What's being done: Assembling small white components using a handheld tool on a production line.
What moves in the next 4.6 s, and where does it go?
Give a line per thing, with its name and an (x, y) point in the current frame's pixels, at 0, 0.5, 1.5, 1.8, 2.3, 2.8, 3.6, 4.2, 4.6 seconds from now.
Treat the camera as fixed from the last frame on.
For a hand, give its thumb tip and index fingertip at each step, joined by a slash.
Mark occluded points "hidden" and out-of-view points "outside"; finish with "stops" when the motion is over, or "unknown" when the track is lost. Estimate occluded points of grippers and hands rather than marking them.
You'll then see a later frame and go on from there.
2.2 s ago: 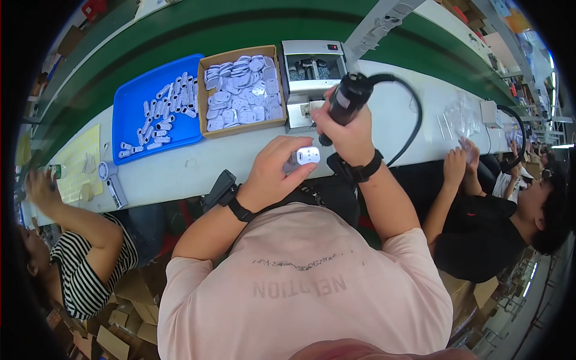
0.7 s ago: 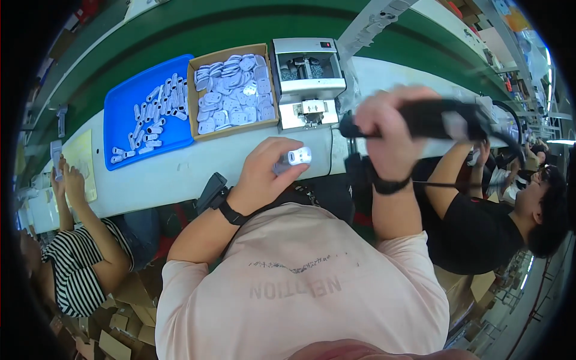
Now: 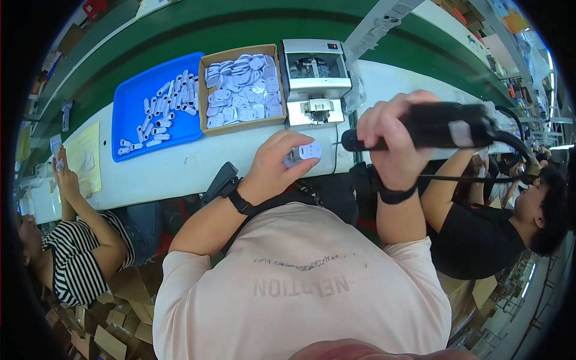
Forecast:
black electric screwdriver: (428, 127) (404, 125) (411, 138) (386, 91) (422, 120) (401, 126) (397, 112) (369, 121) (369, 121)
white handheld fan: (301, 154) (304, 149) (307, 148) (300, 151) (302, 153) (304, 150) (295, 152) (295, 158) (275, 155)
left hand: (314, 161)/(310, 142) (317, 158)/(312, 138) (318, 160)/(316, 140) (311, 160)/(308, 141) (314, 160)/(309, 141) (317, 159)/(312, 139) (305, 162)/(306, 138) (292, 167)/(295, 150) (193, 128)/(192, 117)
right hand: (379, 121)/(402, 95) (343, 130)/(372, 92) (353, 132)/(382, 110) (345, 93)/(362, 72) (374, 115)/(397, 87) (339, 128)/(362, 95) (391, 99)/(392, 97) (340, 156)/(346, 130) (313, 162)/(313, 144)

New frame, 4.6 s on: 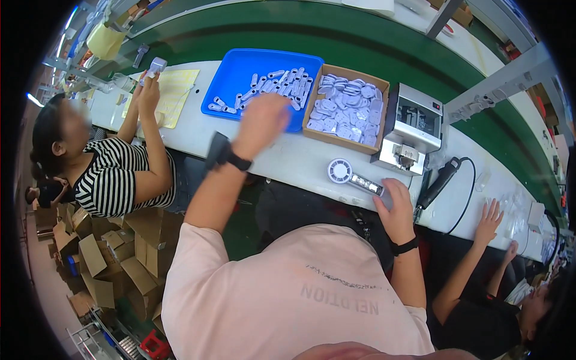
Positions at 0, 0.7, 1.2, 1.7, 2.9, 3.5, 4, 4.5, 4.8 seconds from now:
white handheld fan: (354, 178) (354, 178) (348, 180) (351, 173) (351, 177) (330, 186) (332, 175) (348, 179) (346, 178)
white handle panel with black button: hidden (276, 91) (363, 181) (395, 180) (399, 187) stops
small manual screwdriver: hidden hidden hidden hidden hidden hidden (383, 205) (389, 193) (383, 192)
left hand: (290, 120)/(294, 110) (274, 105)/(275, 95) (348, 188)/(359, 174) (339, 183)/(349, 163) (340, 180)/(351, 164) (334, 177)/(344, 181) (323, 189)/(330, 170) (332, 190)/(339, 174) (332, 189)/(340, 182)
right hand: (379, 198)/(386, 182) (388, 203)/(398, 187) (368, 190)/(369, 181) (396, 193)/(399, 187) unknown

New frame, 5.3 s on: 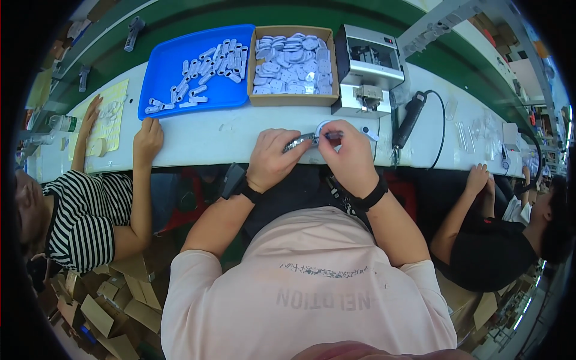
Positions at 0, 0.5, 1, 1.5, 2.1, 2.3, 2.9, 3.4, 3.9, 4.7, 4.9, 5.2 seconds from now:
white handheld fan: (308, 139) (309, 138) (311, 136) (313, 138) (302, 140) (303, 141) (306, 138) (306, 137) (308, 137) (315, 139) (323, 141) (326, 151)
white handle panel with black button: (370, 134) (370, 134) (370, 134) (370, 134) (370, 134) (370, 134) (370, 134) (370, 134) (370, 134) (367, 131) (376, 138) (364, 156)
small manual screwdriver: (329, 136) (335, 129) (335, 128) (336, 130) (447, 94) (516, 34) hidden hidden hidden hidden hidden hidden
left hand: (301, 149)/(310, 141) (300, 149)/(311, 140) (298, 150)/(310, 139) (298, 151)/(310, 140) (281, 155)/(280, 132) (282, 155)/(281, 139) (286, 152)/(282, 138) (285, 150)/(283, 137) (284, 152)/(282, 138) (325, 179)/(323, 157) (307, 151)/(330, 134) (310, 153)/(324, 137)
right hand: (323, 136)/(326, 128) (327, 134)/(330, 128) (326, 132)/(329, 128) (327, 134)/(330, 130) (457, 96)/(455, 89) (515, 32)/(512, 25) unknown

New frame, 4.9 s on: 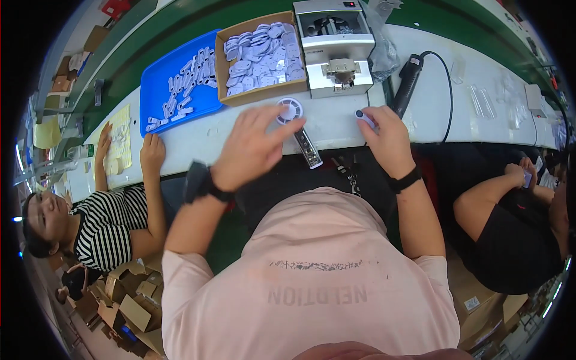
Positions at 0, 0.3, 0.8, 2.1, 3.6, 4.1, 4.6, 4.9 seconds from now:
white handheld fan: (300, 131) (310, 140) (303, 138) (307, 138) (310, 148) (312, 144) (312, 143) (310, 150)
white handle panel with black button: (365, 118) (350, 140) hidden (312, 135) (311, 155) (317, 150) (316, 149) (313, 156)
left hand: (287, 144)/(304, 123) (295, 145)/(305, 126) (308, 144)/(307, 127) (305, 144)/(307, 131) (306, 160)/(308, 138) (312, 155)/(310, 137) (310, 154)/(310, 138) (307, 159)/(310, 141)
right hand: (363, 123)/(365, 114) (353, 146)/(353, 135) unknown

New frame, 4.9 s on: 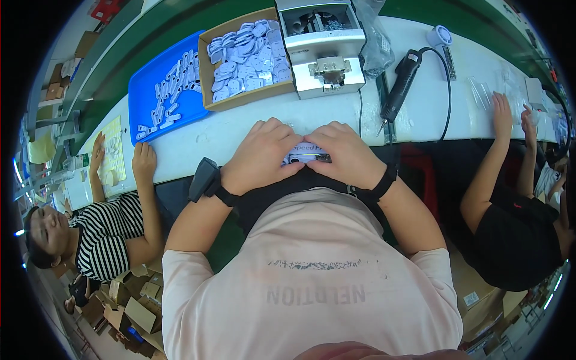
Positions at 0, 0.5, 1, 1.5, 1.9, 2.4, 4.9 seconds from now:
white handheld fan: (302, 153) (301, 151) (299, 147) (318, 140) (317, 111) (316, 106) hidden
white handle panel with black button: (305, 159) (304, 159) (310, 154) (327, 151) (322, 124) (321, 118) hidden
left hand: (299, 163)/(302, 143) (295, 164)/(303, 136) (283, 161)/(282, 125) (284, 142)/(280, 105) (283, 133)/(279, 113) (281, 129)/(278, 111) unknown
right hand: (317, 163)/(309, 143) (315, 161)/(310, 139) (315, 160)/(313, 146) (329, 153)/(315, 136) (324, 125)/(315, 109) (324, 120)/(314, 106) unknown

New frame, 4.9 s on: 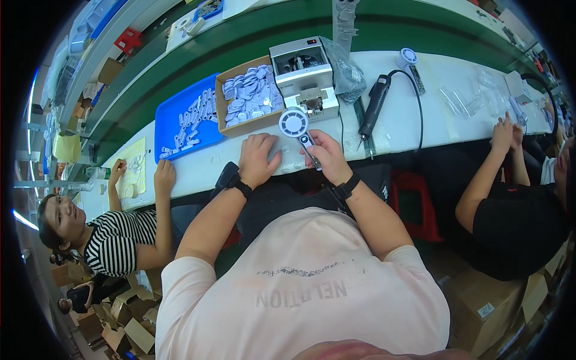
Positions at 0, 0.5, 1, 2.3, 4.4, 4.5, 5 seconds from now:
white handheld fan: hidden (303, 136) (305, 137) (199, 171) hidden hidden hidden
white handheld fan: (412, 68) (412, 68) (412, 68) (412, 68) (318, 146) (324, 143) (301, 143)
white oval end cap: hidden hidden hidden hidden (319, 137) (326, 133) (306, 137)

